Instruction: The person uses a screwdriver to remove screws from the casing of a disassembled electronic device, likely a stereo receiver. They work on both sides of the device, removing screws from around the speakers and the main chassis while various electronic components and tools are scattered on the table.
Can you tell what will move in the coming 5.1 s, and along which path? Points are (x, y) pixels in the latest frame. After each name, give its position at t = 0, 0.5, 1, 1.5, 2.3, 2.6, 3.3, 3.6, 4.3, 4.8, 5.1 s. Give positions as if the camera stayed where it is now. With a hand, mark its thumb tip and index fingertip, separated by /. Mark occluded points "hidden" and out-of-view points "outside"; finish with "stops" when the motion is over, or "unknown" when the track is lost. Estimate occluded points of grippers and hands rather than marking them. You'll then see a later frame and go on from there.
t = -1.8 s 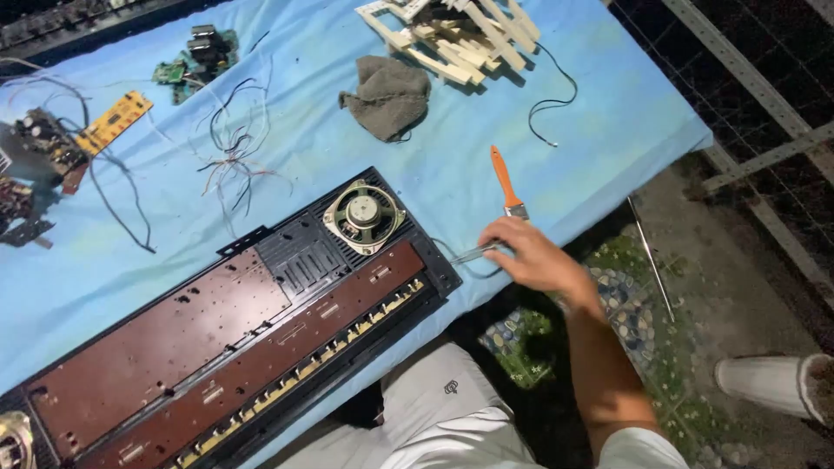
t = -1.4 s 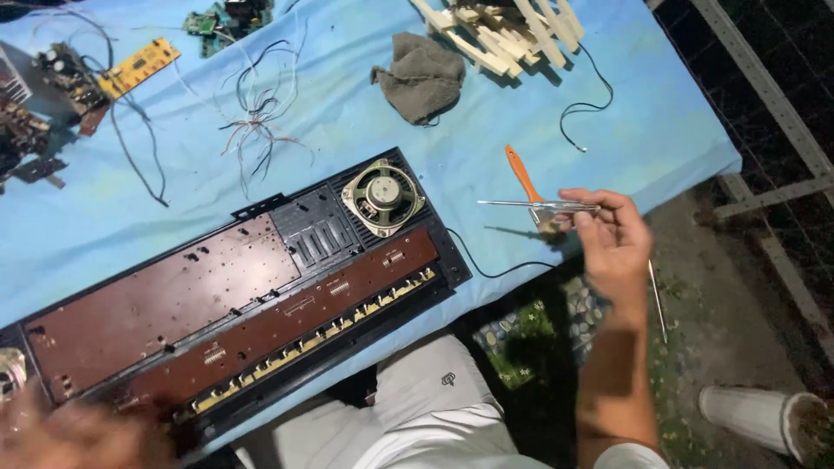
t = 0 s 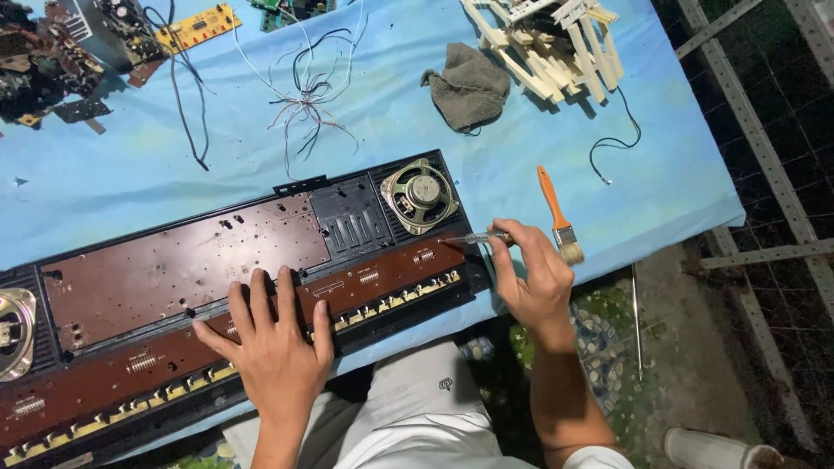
screwdriver with clear handle: (478, 237) (460, 241) (456, 239) (456, 227) (453, 236) (452, 239) (454, 239) (446, 236) stops
black keyboard casing with two speakers and brown circuit boards: (235, 297) (231, 297) (225, 297) (222, 300) (221, 294) (223, 294) (216, 298) stops
right hand: (492, 240)/(496, 222) (462, 240)/(464, 228) (455, 234)/(457, 231) (466, 208)/(455, 216) (496, 223)/(481, 217) (493, 234)/(481, 251) (507, 221)/(490, 242) (496, 221)/(474, 237) (489, 243)/(470, 253) (481, 234)/(463, 252) (491, 236)/(475, 255)

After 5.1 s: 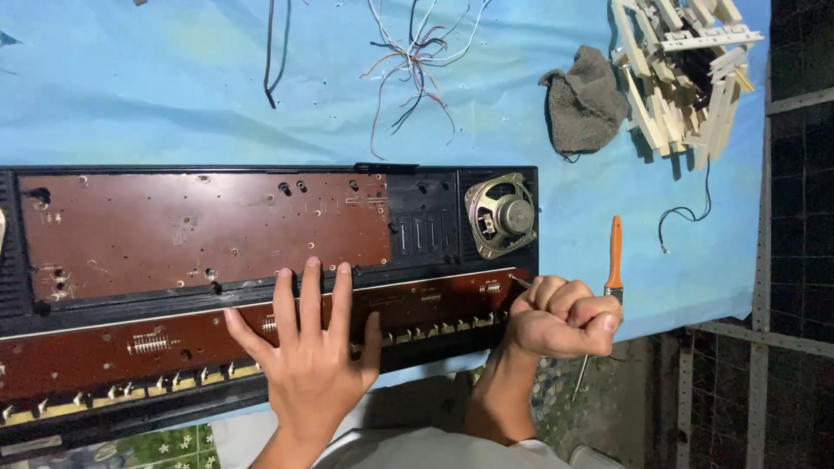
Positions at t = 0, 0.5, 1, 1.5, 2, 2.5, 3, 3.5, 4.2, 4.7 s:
screwdriver with clear handle: (545, 294) (546, 306) (623, 301) (556, 314) (570, 328) (556, 301) (546, 296) (601, 277) (284, 413) (56, 459)
black keyboard casing with two speakers and brown circuit boards: (261, 283) (261, 293) (265, 298) (271, 295) (258, 317) (256, 315) (260, 324) (345, 295) (335, 326) (323, 329)
left hand: (373, 316)/(344, 264) (379, 320)/(345, 272) (373, 322)/(344, 277) (385, 347)/(360, 293) (231, 400)/(190, 371) outside outside (59, 462)/(20, 426) (85, 422)/(2, 401) (78, 422)/(9, 391)
right hand: (606, 313)/(573, 322) (585, 324)/(564, 338) (656, 281)/(629, 295) (536, 299)/(536, 294) (549, 309)/(551, 299) (538, 292)/(536, 280) (522, 288)/(521, 278) (580, 268)/(571, 262) (245, 424)/(231, 425) (44, 459)/(18, 455)

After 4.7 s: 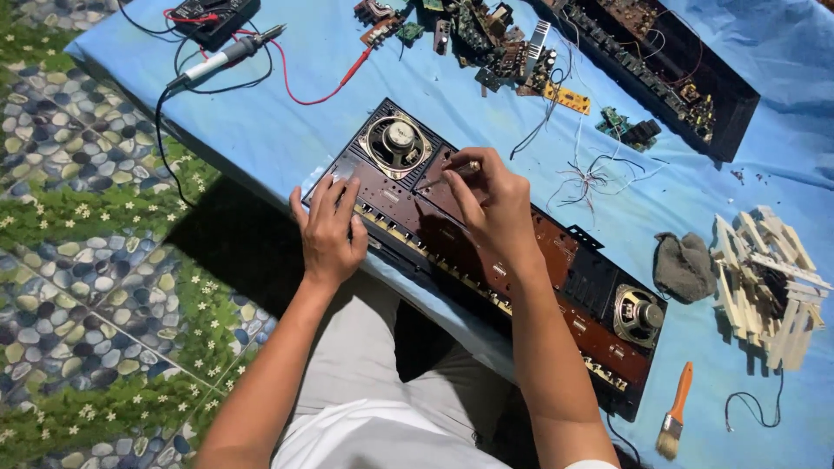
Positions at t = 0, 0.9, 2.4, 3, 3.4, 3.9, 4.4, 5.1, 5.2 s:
screwdriver with clear handle: (451, 175) (434, 180) (433, 164) (443, 175) (473, 209) (474, 216) (690, 358) (772, 427) (708, 423)
black keyboard casing with two speakers and brown circuit boards: (495, 250) (496, 247) (494, 245) (498, 247) (498, 243) (497, 237) (505, 254) (530, 257) (525, 253)
left hand: (358, 216)/(358, 180) (356, 217)/(362, 182) (357, 216)/(362, 182) (357, 218)/(362, 182) (357, 217)/(363, 182) (358, 217)/(364, 183) (363, 216)/(367, 191) (544, 296)/(559, 257) (549, 310)/(558, 270)
right hand: (446, 172)/(452, 162) (421, 179)/(428, 170) (437, 177)/(433, 175) (452, 189)/(449, 170) (482, 225)/(481, 205) (476, 234)/(478, 213) (687, 359)/(695, 359) (793, 455)/(791, 457) (734, 421)/(731, 426)

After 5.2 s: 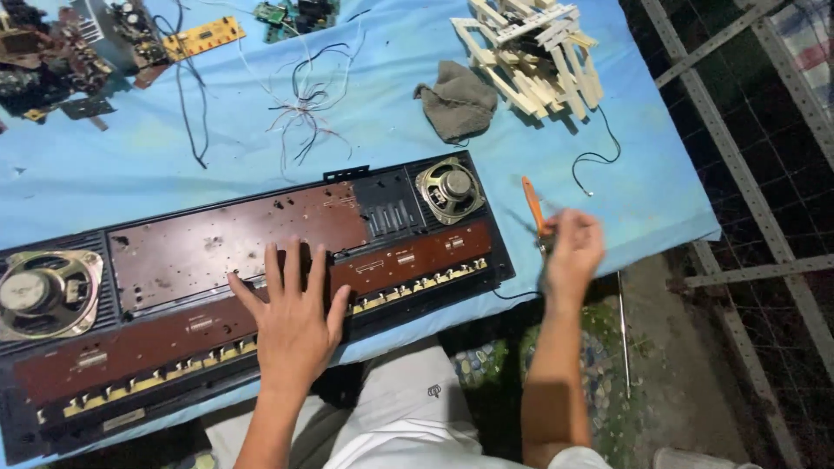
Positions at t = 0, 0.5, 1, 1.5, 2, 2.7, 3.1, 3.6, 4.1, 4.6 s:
screwdriver with clear handle: (553, 229) (475, 251) (479, 263) (485, 246) (478, 243) (463, 239) (458, 233) (451, 242) (453, 227) (456, 230)
black keyboard casing with two speakers and brown circuit boards: (274, 268) (253, 272) (205, 287) (204, 283) (199, 286) (193, 290) (192, 289) (189, 290) (186, 290) (177, 292)
left hand: (349, 290)/(323, 246) (306, 300)/(292, 260) (321, 294)/(303, 264) (334, 292)/(320, 268) (330, 292)/(319, 268) (328, 291)/(318, 269) (327, 290)/(317, 268) (324, 290)/(315, 268) (322, 292)/(313, 267) (325, 298)/(311, 264)
right hand: (566, 212)/(568, 215) (497, 253)/(494, 254) (499, 263)/(499, 260) (493, 245)/(496, 241) (485, 242)/(491, 239) (460, 238)/(473, 236) (453, 231)/(459, 230) (471, 217)/(467, 252) (437, 219)/(462, 221) (448, 224)/(466, 225)

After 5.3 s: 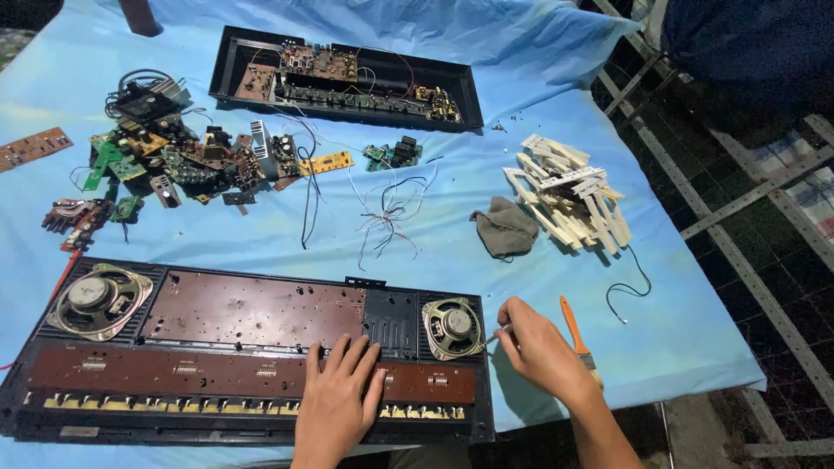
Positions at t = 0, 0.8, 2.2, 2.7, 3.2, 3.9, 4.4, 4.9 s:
screwdriver with clear handle: (502, 334) (487, 330) (513, 335) (507, 336) (506, 335) (501, 348) (505, 338) (519, 334)
right hand: (497, 334)/(505, 329) (486, 312)/(480, 333) (550, 319)/(521, 324) (545, 324)/(515, 309) (540, 320)/(514, 323) (487, 351)/(489, 344) (495, 335)/(488, 327) (548, 328)/(522, 318)

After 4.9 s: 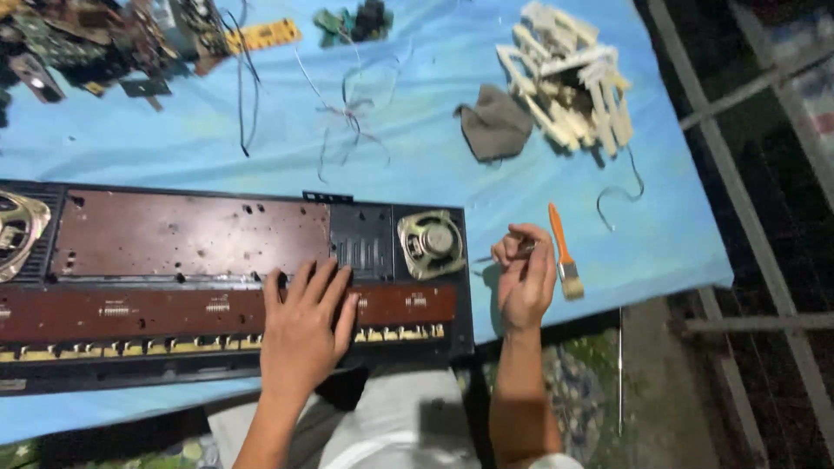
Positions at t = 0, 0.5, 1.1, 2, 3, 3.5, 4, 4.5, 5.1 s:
screwdriver with clear handle: (508, 251) (506, 257) (502, 254) (497, 250) (491, 251) (490, 253) (490, 254) (490, 251) (496, 248)
right hand: (543, 245)/(513, 232) (538, 251)/(510, 245) (534, 250)/(506, 243) (498, 244)/(504, 224) (485, 248)/(500, 249) (486, 249)/(495, 251) (489, 254)/(492, 253) (488, 257)/(490, 249) (487, 246)/(505, 248)

